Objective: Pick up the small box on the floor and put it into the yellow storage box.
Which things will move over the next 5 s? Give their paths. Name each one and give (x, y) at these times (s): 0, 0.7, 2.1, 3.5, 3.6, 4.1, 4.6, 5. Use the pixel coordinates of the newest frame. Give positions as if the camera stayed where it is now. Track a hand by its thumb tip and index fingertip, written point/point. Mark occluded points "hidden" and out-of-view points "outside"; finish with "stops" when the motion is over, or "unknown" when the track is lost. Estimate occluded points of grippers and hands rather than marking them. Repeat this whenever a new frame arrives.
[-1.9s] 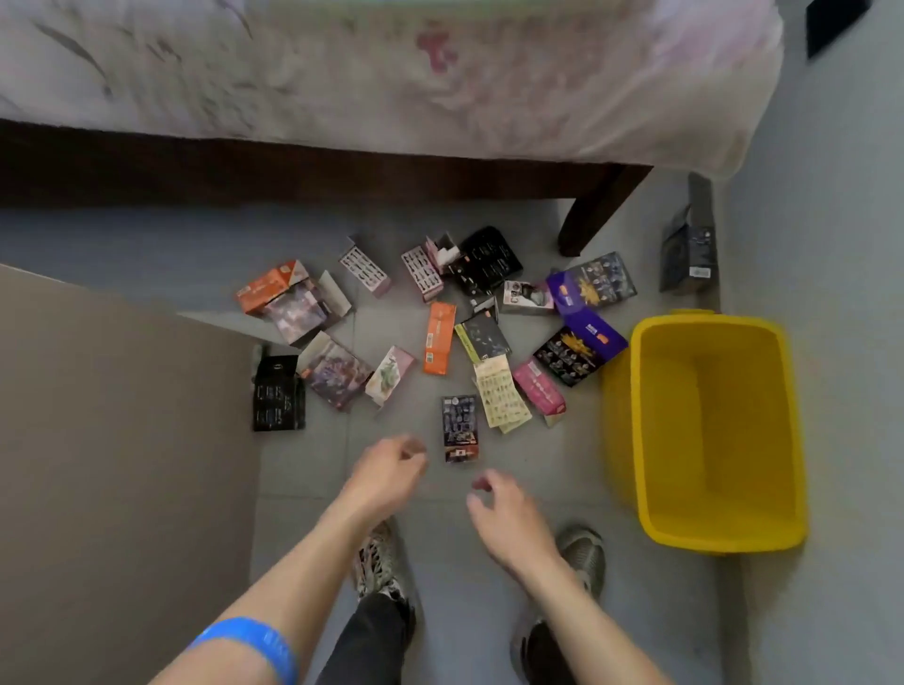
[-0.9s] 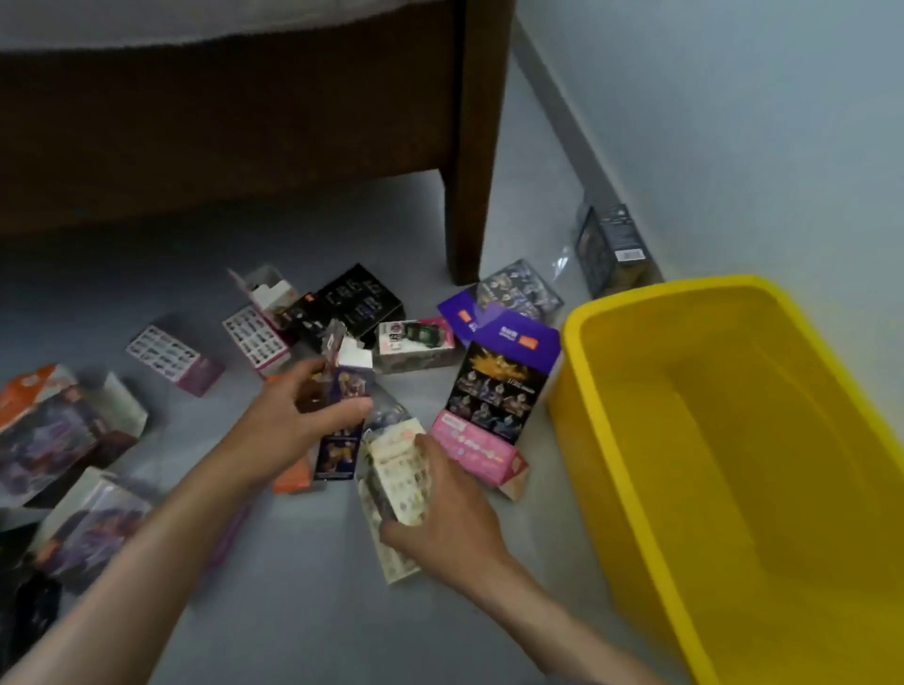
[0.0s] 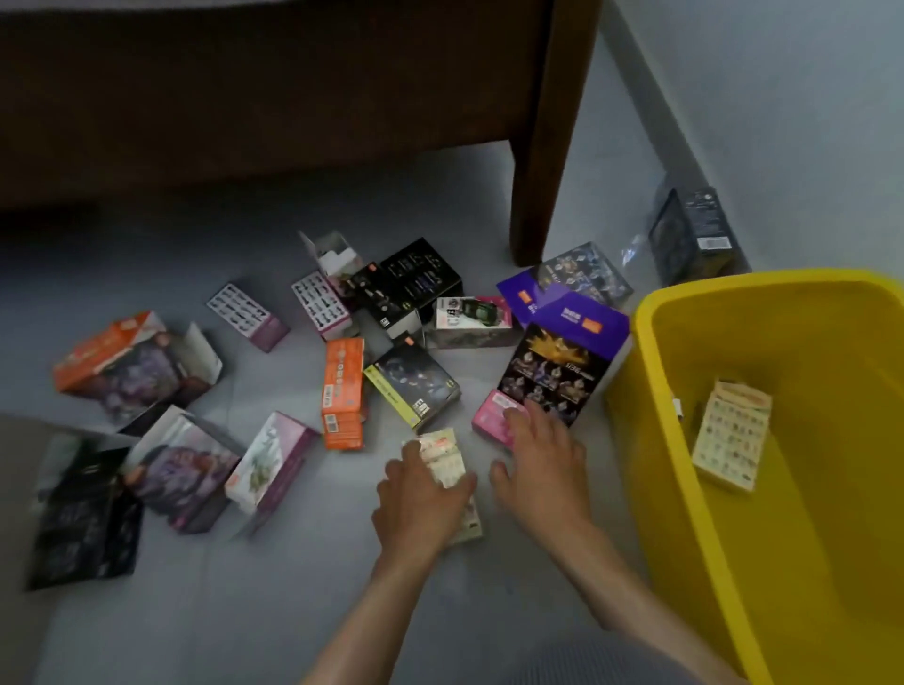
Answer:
cream and blue patterned box: (449, 480) (806, 316) hidden (634, 406) stops
small pink toy box: (501, 419) (871, 386) hidden (729, 422) stops
large purple and black box: (561, 359) (561, 359) (663, 270) (688, 505) (688, 505) (688, 505) (688, 505) hidden
small orange toy box: (343, 393) (343, 393) (343, 393) (342, 376) (340, 377) (651, 237) (654, 343) (645, 345)
black and yellow car box: (411, 381) (411, 381) (411, 381) (405, 369) (412, 377) (781, 358) (730, 545) (769, 590)
left hand: (474, 473)/(427, 446) (820, 375)/(803, 257) (706, 324)/(649, 273) (359, 412)/(340, 385) (349, 402)/(330, 379) (641, 271)/(628, 216) (675, 403)/(681, 373) (665, 390)/(669, 382)
right hand: (503, 458)/(512, 410) (903, 391)/outside (632, 408)/(775, 236) (432, 405)/(428, 342) (430, 415)/(440, 354) (741, 425)/(811, 352) (685, 581)/(666, 473) (638, 471)/(648, 481)

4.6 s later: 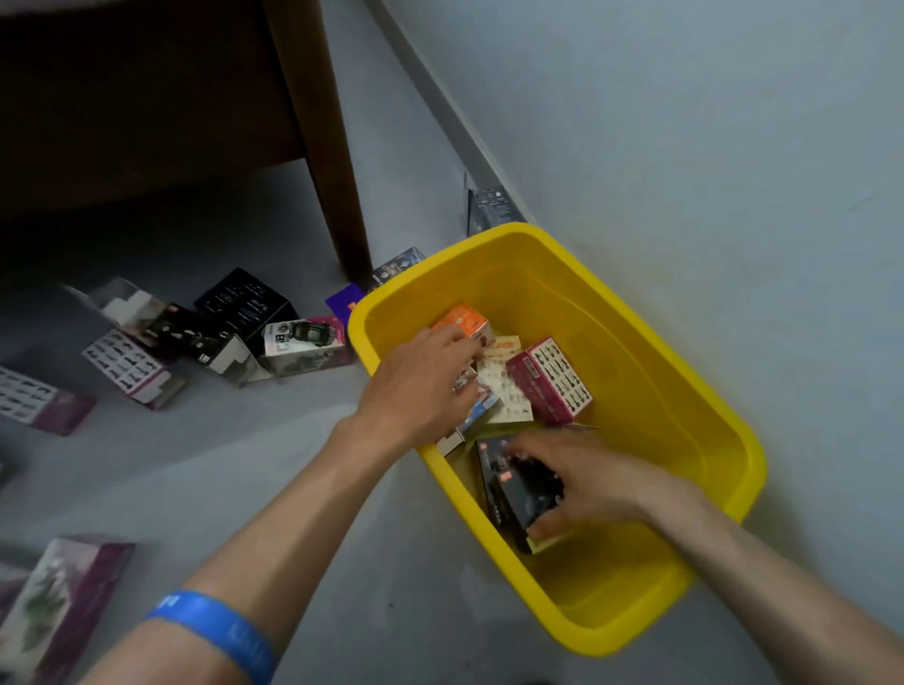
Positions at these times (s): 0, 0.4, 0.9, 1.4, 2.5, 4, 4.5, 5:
small orange toy box: (463, 331) (455, 333) (443, 338) (443, 338) (443, 338) hidden hidden hidden
black and yellow car box: (530, 491) (556, 513) stops
small pink and white car box: (305, 343) (305, 343) (271, 346) (315, 378) (496, 335) hidden (513, 462) (513, 462)
black open-flap box: (201, 339) (201, 339) (175, 337) (193, 397) (456, 437) stops
small pink and white car box: (131, 367) (131, 367) (131, 367) (131, 367) (131, 367) (175, 228) (449, 331) (401, 366)
small pink and white toy box: (59, 607) (59, 607) (59, 607) (59, 607) (59, 607) (273, 304) (545, 304) hidden
left hand: (479, 380)/(481, 351) (463, 370)/(468, 363) (193, 387)/(202, 340) (213, 417)/(193, 386) (408, 336)/(412, 332) (190, 237)/(116, 179) (431, 368)/(426, 332) (390, 381)/(386, 390)
right hand: (519, 536)/(498, 444) (464, 450)/(481, 456) (220, 375)/(231, 343) (297, 402)/(307, 347) (453, 314)/(493, 262) (275, 337)/(332, 266) (535, 323)/(564, 302) (458, 298)/(454, 287)

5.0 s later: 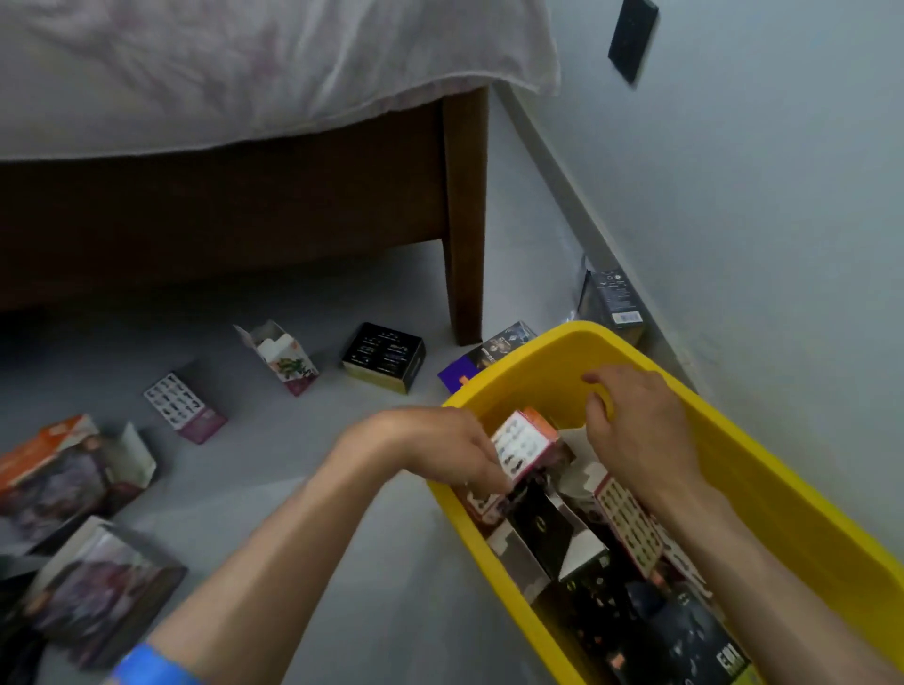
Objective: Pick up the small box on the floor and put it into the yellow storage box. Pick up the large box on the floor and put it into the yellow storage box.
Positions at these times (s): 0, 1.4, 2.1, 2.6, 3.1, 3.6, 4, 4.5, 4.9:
yellow storage box: (664, 523) (664, 523) (664, 523) (664, 523) (664, 523) (664, 523) (493, 536) (476, 517) (465, 512)
black and yellow car box: (383, 356) (313, 353) (707, 513) (767, 599) (725, 642) (654, 531) (525, 469) stops
small pink and white car box: (517, 449) hidden (342, 617) stops
small open pink car box: (282, 357) (270, 379) (572, 576) (568, 543) (569, 546) (504, 511) (382, 529) stops
large purple and black box: (487, 354) (487, 354) (487, 354) (487, 354) (487, 354) (487, 354) (487, 354) (481, 373) (486, 349)
left hand: (507, 465)/(499, 470) (294, 380)/(268, 379) (606, 506)/(623, 453) (585, 478)/(573, 452) (592, 494)/(563, 445) (503, 444)/(464, 429) (466, 392)/(453, 358) (447, 407)/(438, 408) (444, 406)/(424, 409)
right hand: (581, 386)/(575, 372) (307, 363)/(340, 325) (706, 480)/(664, 431) (763, 544)/(774, 519) (724, 638)/(642, 544) (635, 569)/(654, 463) (606, 449)/(600, 420) (498, 390)/(474, 337) (470, 374)/(481, 307)

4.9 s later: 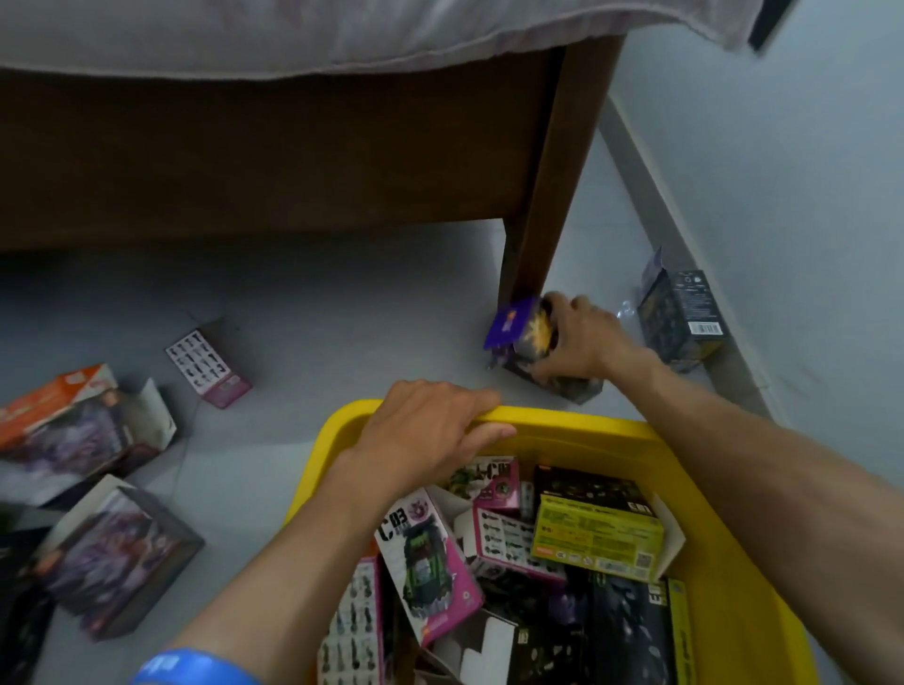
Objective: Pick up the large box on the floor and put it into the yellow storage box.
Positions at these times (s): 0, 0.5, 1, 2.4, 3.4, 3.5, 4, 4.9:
yellow storage box: (544, 565) (552, 611) (578, 638) stops
small open pink car box: (428, 568) (428, 568) (428, 568) (428, 568) (428, 568) (428, 568) (428, 568) (436, 603)
large purple and black box: (541, 346) (643, 586) outside stops
large purple and black box: (681, 318) (681, 318) (681, 318) (620, 430) (612, 441) (623, 453) (634, 437) (634, 437)
red and purple illustrated box: (116, 555) (116, 555) (116, 555) (116, 555) (116, 555) (116, 555) (132, 532) (200, 356)
left hand: (512, 423)/(481, 417) (504, 399)/(487, 395) (604, 408)/(599, 358) (574, 564)/(563, 566) (579, 455)/(539, 474) (542, 454)/(519, 474) (123, 556)/(97, 534) (217, 405)/(152, 299)
right hand: (524, 374)/(542, 300) outside/(623, 496) (682, 385)/(683, 374) (744, 434)/(707, 421) (644, 467)/(655, 448) (558, 469)/(559, 455) (170, 561)/(176, 531) (409, 580)/(447, 528)

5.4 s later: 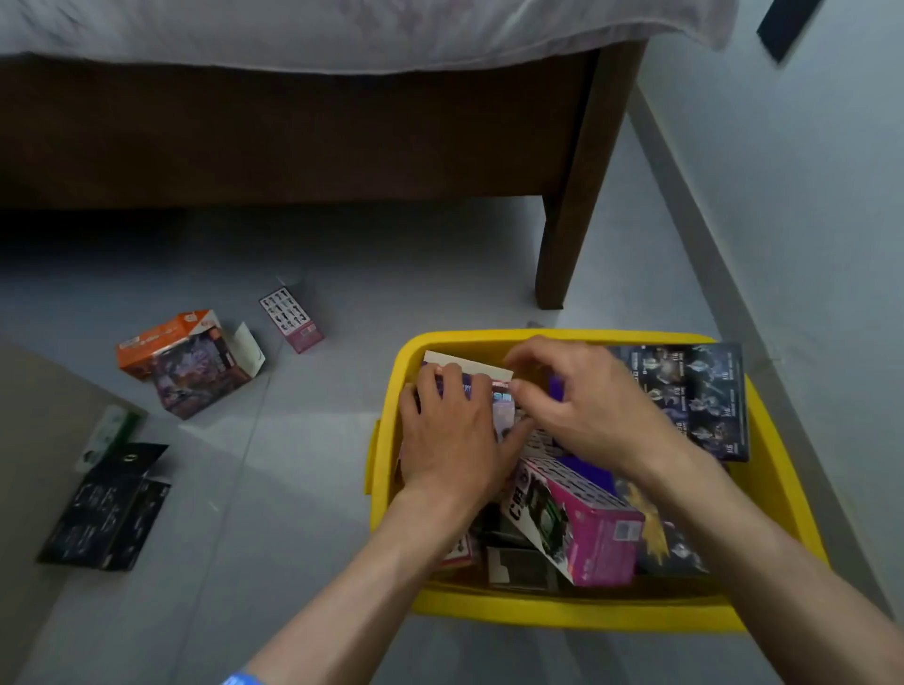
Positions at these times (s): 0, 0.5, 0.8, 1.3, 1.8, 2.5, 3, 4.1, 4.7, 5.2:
small open pink car box: (572, 520) (570, 532) (585, 558) (578, 529) (528, 487) (502, 498) (497, 462) stops
large purple and black box: (664, 401) (664, 401) (664, 401) (664, 401) (664, 401) (664, 401) (664, 401) (664, 401) (620, 406) (622, 383)
red and purple illustrated box: (473, 403) (492, 435) (513, 436) (505, 424) (479, 393) (485, 381) (460, 319) (496, 373) (479, 375) (479, 363)
left hand: (518, 409)/(474, 387) (524, 451)/(523, 399) (553, 408)/(506, 410) (524, 431)/(516, 382) (498, 437)/(503, 413) (478, 384)/(474, 345) (434, 376)/(425, 300) (502, 402)/(502, 383) (455, 393)/(473, 345) (469, 375)/(484, 335)
right hand: (509, 380)/(503, 367) (537, 560)/(525, 468) (553, 569)/(516, 493) (546, 505)/(518, 462) (535, 437)/(546, 380) (512, 433)/(546, 437) (533, 348)/(531, 326) (488, 392)/(484, 366) (601, 466)/(567, 357) (594, 390)/(573, 346)

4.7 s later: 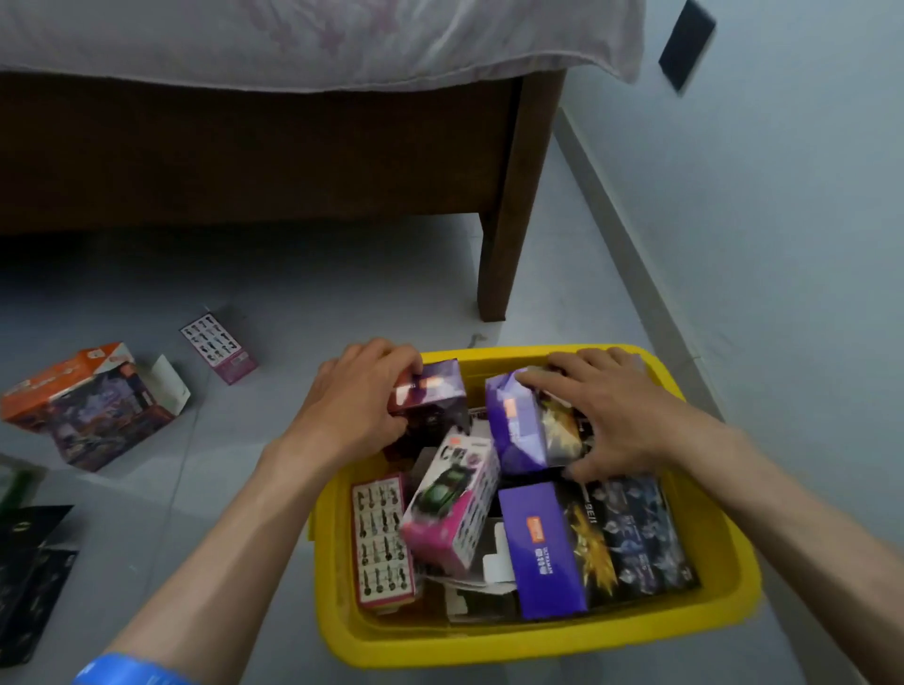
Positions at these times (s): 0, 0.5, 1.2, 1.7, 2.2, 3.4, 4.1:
large purple and black box: (565, 414) (565, 392) (602, 392) stops
red and purple illustrated box: (427, 400) (428, 388) (445, 387) stops
red and purple illustrated box: (107, 415) (107, 415) (107, 415) (126, 412) (186, 460) (173, 479) (173, 479)
small orange toy box: (59, 384) (59, 384) (59, 384) (59, 384) (59, 384) (1, 362) (204, 305)
small pink and white car box: (218, 347) (218, 347) (218, 347) (202, 339) (233, 389) (234, 400) (309, 305)
left hand: (403, 419)/(419, 368) (417, 398)/(429, 356) (129, 440)/(133, 418) (139, 437)/(112, 382) (173, 445)/(153, 446) (68, 376)/(37, 377) (197, 290)/(175, 286)
right hand: (552, 480)/(512, 374) (540, 404)/(518, 361) (209, 429)/(207, 418) (203, 375)/(192, 323) (234, 419)/(240, 371) (218, 436)/(218, 376) (271, 280)/(299, 276)

